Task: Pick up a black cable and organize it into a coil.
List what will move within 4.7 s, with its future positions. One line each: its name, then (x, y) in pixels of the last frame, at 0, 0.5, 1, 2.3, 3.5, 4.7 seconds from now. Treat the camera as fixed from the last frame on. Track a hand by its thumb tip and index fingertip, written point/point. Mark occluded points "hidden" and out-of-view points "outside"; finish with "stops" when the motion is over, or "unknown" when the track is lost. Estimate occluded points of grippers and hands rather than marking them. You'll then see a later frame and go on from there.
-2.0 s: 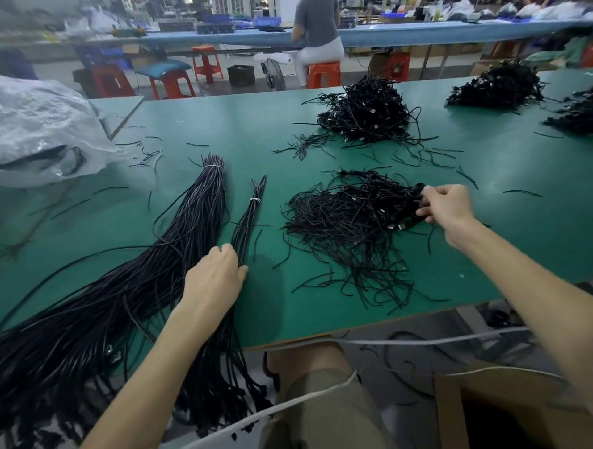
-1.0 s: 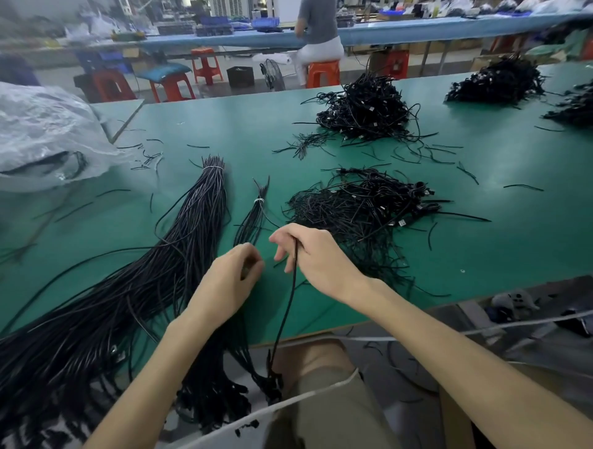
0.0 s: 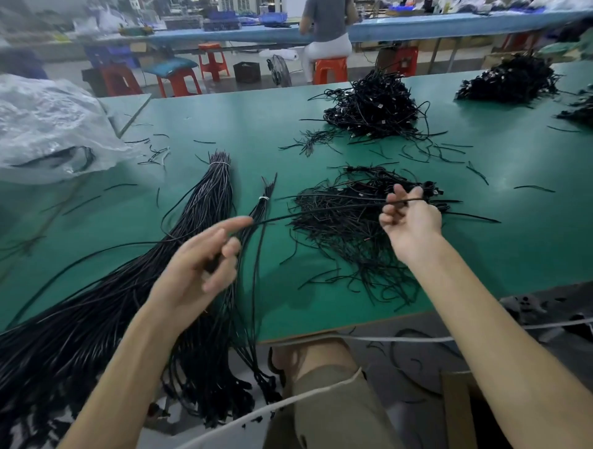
black USB cable: (310, 212) (272, 206) (293, 296) (278, 248) (247, 257) (250, 269)
left hand: (229, 237)/(250, 225) (185, 217)/(197, 216) (179, 211)/(198, 215) (272, 248)/(298, 251) (216, 210)/(219, 211) (236, 241)/(262, 243)
right hand: (414, 191)/(391, 190) (368, 241)/(353, 246) (371, 250)/(362, 239) (288, 222)/(310, 277) (286, 230)/(281, 233) (267, 246)/(271, 229)

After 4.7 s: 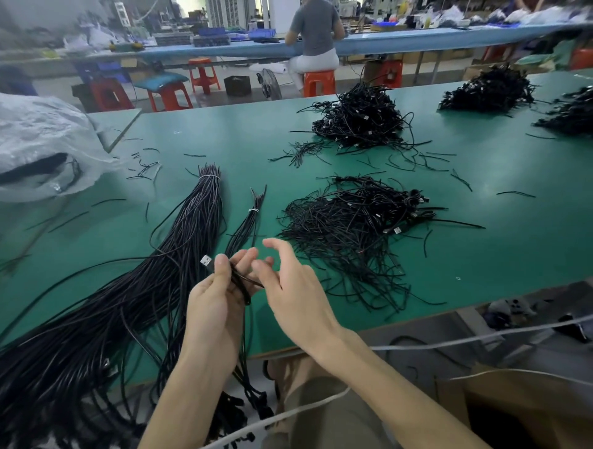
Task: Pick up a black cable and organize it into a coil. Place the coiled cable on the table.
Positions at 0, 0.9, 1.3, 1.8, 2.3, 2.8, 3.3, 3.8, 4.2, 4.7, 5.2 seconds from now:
black USB cable: (239, 282) (256, 267) (259, 288) (276, 284) (252, 237) (265, 244) (267, 246) (274, 246) (285, 248) (285, 254) (272, 257)
black twist tie: hidden hidden hidden hidden hidden hidden (279, 244) (270, 256) (282, 257) hidden hidden
left hand: (225, 255)/(251, 255) (248, 275)/(270, 277) (262, 292)/(248, 294) (271, 281)/(257, 299) (245, 237)/(254, 258) (257, 246)/(268, 265) (256, 246)/(263, 265) (262, 248)/(267, 270) (278, 249)/(288, 275) (278, 250)/(284, 279) (262, 243)/(274, 278)
right hand: (255, 259)/(259, 242) (253, 301)/(256, 283) (279, 298)/(268, 298) (280, 285)/(274, 278) (338, 264)/(338, 252) (318, 238)/(315, 234) (287, 243)/(286, 242) (272, 257)/(286, 251) (283, 259)/(298, 254) (288, 252)/(290, 251) (272, 256)/(278, 250)

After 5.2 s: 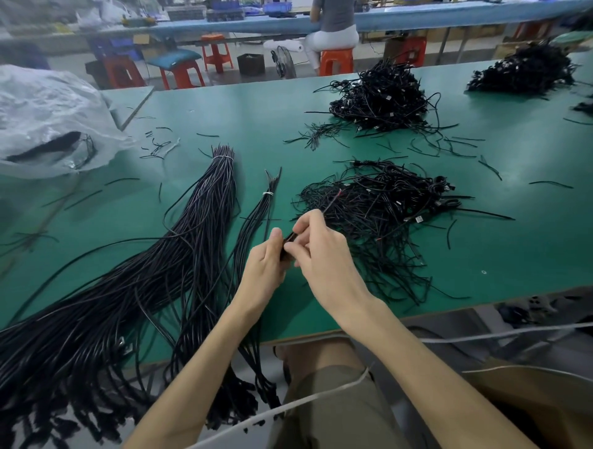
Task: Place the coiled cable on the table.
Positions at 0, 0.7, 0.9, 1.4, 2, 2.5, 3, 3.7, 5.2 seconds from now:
black twist tie: hidden (283, 247) (285, 249) (295, 246) (288, 251) (279, 251) (283, 255) hidden hidden
left hand: (278, 228)/(290, 264) (269, 227)/(272, 260) (273, 231)/(274, 266) (275, 229)/(280, 266) (283, 235)/(276, 266) (274, 243)/(283, 266) (273, 241)/(273, 270) (272, 244)/(271, 267) (259, 231)/(284, 235)
right hand: (288, 241)/(295, 235) (286, 247)/(292, 261) (289, 251)/(293, 262) (301, 246)/(305, 257) (289, 252)/(297, 262) (277, 251)/(280, 243) (288, 255)/(293, 268) (279, 255)/(287, 271) (297, 240)/(299, 263)

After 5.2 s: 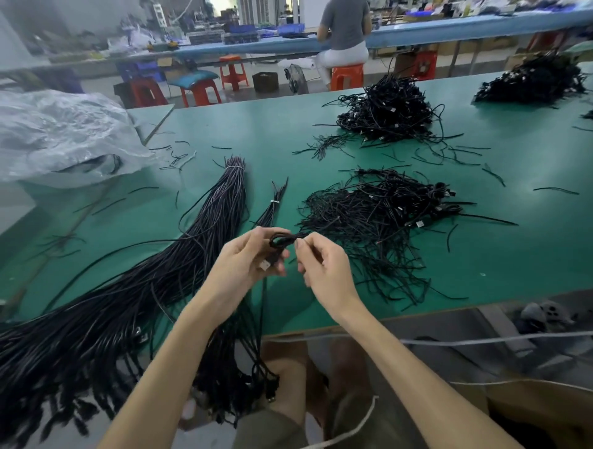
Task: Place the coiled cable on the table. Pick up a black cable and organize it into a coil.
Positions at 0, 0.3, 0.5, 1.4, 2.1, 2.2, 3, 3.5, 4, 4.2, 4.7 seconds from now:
black USB cable: (282, 242) (260, 233) (270, 213) (279, 237) (271, 262) (302, 236) (433, 188) hidden hidden hidden hidden
black USB cable: hidden hidden hidden hidden hidden hidden (293, 289) (308, 281) (302, 260) (318, 259) (276, 194)
left hand: (263, 232)/(286, 236) (276, 237)/(284, 216) (266, 221)/(278, 222) (282, 217)/(297, 224) (295, 229)/(289, 262) (281, 220)/(287, 246) (305, 234)/(299, 250) (285, 259)/(283, 241) (277, 240)/(275, 230) (303, 259)/(318, 288) (272, 202)/(284, 210)
right hand: (298, 241)/(300, 263) (281, 230)/(288, 251) (280, 225)/(283, 241) (284, 239)/(298, 257) (289, 249)/(302, 260) (310, 220)/(320, 238) (374, 208)/(373, 188) (306, 236)/(297, 244) (331, 182)/(306, 206) (348, 182)/(319, 198) (310, 234)/(320, 209)

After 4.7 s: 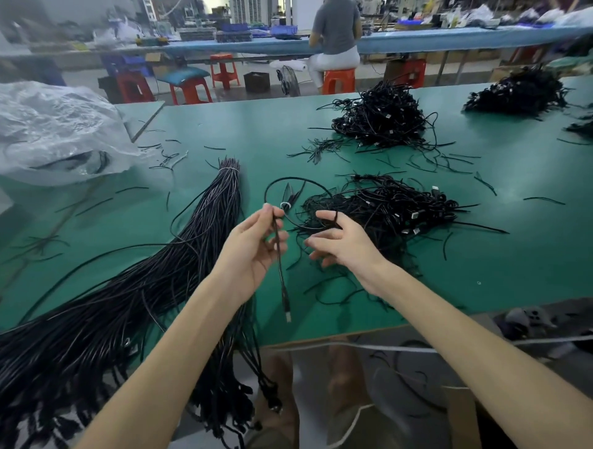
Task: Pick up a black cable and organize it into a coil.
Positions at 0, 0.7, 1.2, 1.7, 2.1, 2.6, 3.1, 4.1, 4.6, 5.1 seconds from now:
black USB cable: (276, 199) (284, 244) (277, 261) (291, 273) (270, 256) (256, 275) (269, 255) (271, 259) (265, 248) (258, 241)
left hand: (272, 208)/(284, 217) (276, 233)/(269, 237) (275, 226)/(311, 240) (299, 287)/(279, 334) (264, 220)/(299, 216) (271, 235)/(269, 293) (282, 252)/(299, 270) (261, 224)/(276, 227) (242, 222)/(258, 224) (238, 222)/(261, 227)
right hand: (310, 241)/(319, 215) (305, 228)/(293, 246) (275, 268)/(286, 297) (296, 256)/(336, 271) (281, 233)/(300, 283) (285, 242)/(319, 276) (282, 227)/(293, 264) (272, 276)/(268, 270) (301, 273)/(293, 265) (299, 247)/(287, 243)

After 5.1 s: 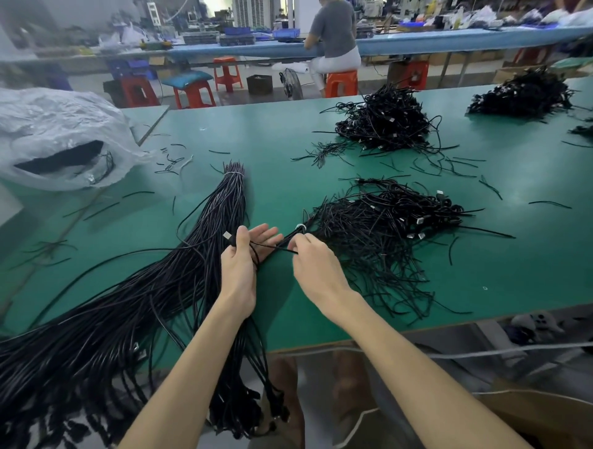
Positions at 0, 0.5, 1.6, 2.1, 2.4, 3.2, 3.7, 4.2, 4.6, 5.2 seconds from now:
black USB cable: (264, 246) (261, 243) (276, 261) (287, 268) (286, 268) (295, 268) (275, 262) (266, 257) (274, 269) (275, 275)
left hand: (244, 227)/(267, 232) (244, 229)/(268, 234) (243, 230)/(269, 238) (244, 229)/(271, 239) (244, 229)/(272, 239) (259, 231)/(280, 237) (246, 230)/(265, 242) (250, 232)/(263, 247) (249, 236)/(262, 248) (254, 240)/(260, 252)
right hand: (305, 252)/(293, 248) (277, 245)/(268, 242) (290, 208)/(295, 202) (288, 209)/(286, 214) (282, 195)/(282, 218) (282, 188)/(282, 207) (259, 223)/(275, 230) (257, 223)/(270, 233) (257, 218)/(266, 236) (266, 211)/(265, 230)

